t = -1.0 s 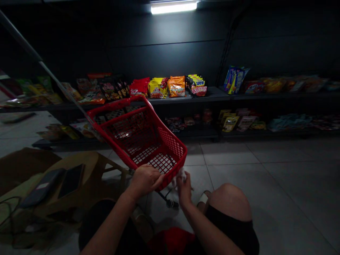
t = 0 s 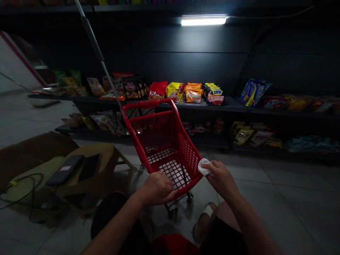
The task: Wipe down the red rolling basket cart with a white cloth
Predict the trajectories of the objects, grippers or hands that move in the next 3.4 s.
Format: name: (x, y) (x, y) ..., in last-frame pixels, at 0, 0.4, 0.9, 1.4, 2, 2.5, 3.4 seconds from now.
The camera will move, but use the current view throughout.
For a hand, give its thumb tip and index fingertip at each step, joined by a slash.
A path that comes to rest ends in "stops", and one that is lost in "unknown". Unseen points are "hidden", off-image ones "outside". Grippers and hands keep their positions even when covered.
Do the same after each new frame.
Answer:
red rolling basket cart: (165, 150) (165, 156) (166, 151) (175, 147) (179, 145) (184, 144) (187, 152)
white cloth: (204, 166) (203, 170) (193, 145) (198, 154) (194, 157) (191, 175) (172, 144)
left hand: (175, 192)/(168, 195) (169, 212)/(160, 214) (167, 201)/(159, 202) (170, 173)/(171, 178) (181, 192)/(179, 191) (166, 158)/(171, 151) (168, 135)/(164, 129)
right hand: (209, 173)/(202, 168) (209, 176)/(200, 173) (194, 152)/(192, 146) (198, 161)/(196, 154) (197, 156)/(196, 152) (192, 177)/(190, 173) (169, 140)/(169, 139)

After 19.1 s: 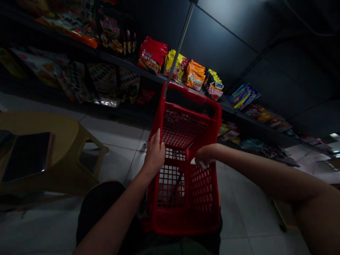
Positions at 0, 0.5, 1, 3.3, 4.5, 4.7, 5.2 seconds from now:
red rolling basket cart: (185, 159) (186, 159) (185, 157) hidden (181, 143) stops
white cloth: (201, 163) (202, 177) (201, 172) (199, 159) (198, 153) (196, 165) (191, 172)
right hand: (207, 163)/(200, 165) (206, 179)/(198, 182) (194, 193)/(191, 194) (197, 164)/(198, 159) (192, 160)/(193, 155) (189, 178)/(190, 172) (189, 175)/(192, 166)

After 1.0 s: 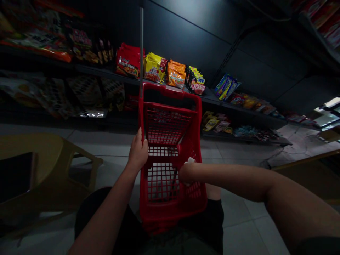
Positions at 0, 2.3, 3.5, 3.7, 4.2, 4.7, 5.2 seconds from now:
red rolling basket cart: (171, 152) hidden (163, 140) stops
white cloth: (190, 164) (184, 152) (184, 147) (182, 159) (179, 166) (180, 155) (181, 145)
right hand: (186, 185)/(183, 187) (183, 157)/(183, 153) (178, 154)/(178, 149) (176, 171)/(176, 166) (177, 168)/(179, 160) (176, 162)/(178, 152) (179, 148)/(179, 140)

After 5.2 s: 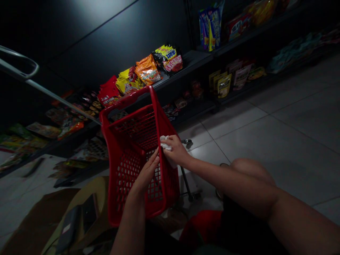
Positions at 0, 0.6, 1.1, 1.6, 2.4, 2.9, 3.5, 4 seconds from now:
red rolling basket cart: (139, 154) (137, 151) (140, 152) (148, 158) (155, 153) (149, 149) (141, 150) (139, 152)
white cloth: (166, 145) (166, 150) (167, 145) (174, 121) (182, 119) (174, 147) (166, 149) (167, 145)
left hand: (158, 157)/(159, 148) (157, 156)/(157, 147) (160, 159)/(160, 149) (170, 168)/(168, 153) (177, 165)/(175, 150) (168, 161)/(166, 147) (159, 154)/(158, 146) (157, 156)/(157, 148)
right hand: (165, 149)/(161, 141) (165, 159)/(160, 152) (166, 147)/(161, 144) (173, 123)/(169, 117) (183, 121)/(180, 112) (173, 151)/(170, 145) (166, 151)/(163, 148) (167, 148)/(166, 144)

